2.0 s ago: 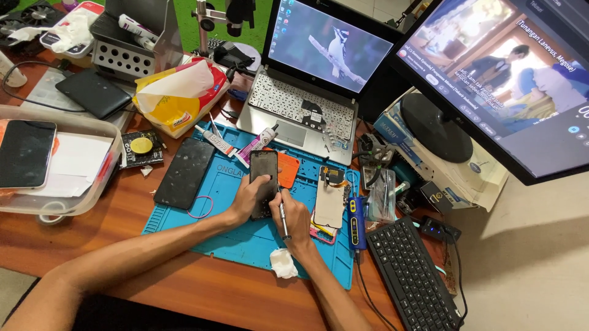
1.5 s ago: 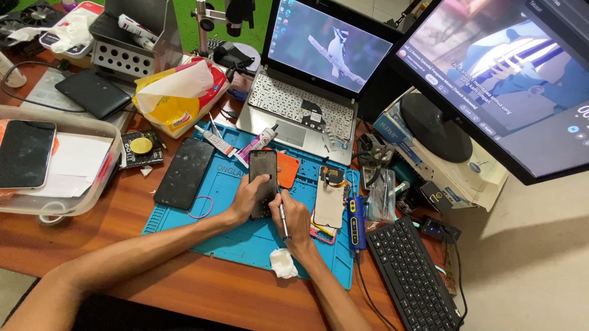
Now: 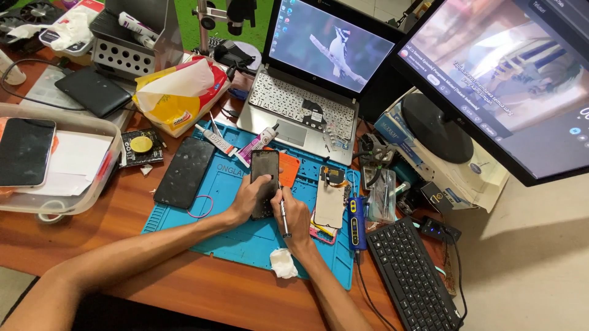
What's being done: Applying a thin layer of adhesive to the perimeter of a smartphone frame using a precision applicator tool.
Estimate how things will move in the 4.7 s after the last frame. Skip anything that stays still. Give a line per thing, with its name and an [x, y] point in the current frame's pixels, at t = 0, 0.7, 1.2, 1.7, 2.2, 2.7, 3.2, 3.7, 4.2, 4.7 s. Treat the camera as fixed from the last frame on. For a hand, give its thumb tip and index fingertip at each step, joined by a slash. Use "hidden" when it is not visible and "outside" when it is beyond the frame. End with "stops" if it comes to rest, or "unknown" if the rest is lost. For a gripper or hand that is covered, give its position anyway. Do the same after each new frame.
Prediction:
left hand: [269, 176]/[276, 178] [264, 176]/[264, 186] [268, 172]/[273, 181] [260, 178]/[268, 176] [261, 181]/[268, 175] [261, 176]/[268, 180] stops

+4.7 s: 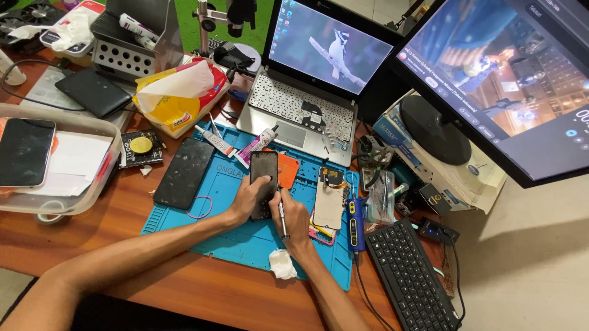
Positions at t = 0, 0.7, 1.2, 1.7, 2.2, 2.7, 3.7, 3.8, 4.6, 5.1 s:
left hand: [264, 182]/[271, 180] [260, 176]/[266, 181] [276, 167]/[277, 179] [269, 174]/[271, 184] [270, 175]/[273, 181] [272, 176]/[276, 185] [262, 180]/[271, 172] [264, 181]/[272, 173] [263, 180]/[267, 166] [261, 181]/[266, 170]

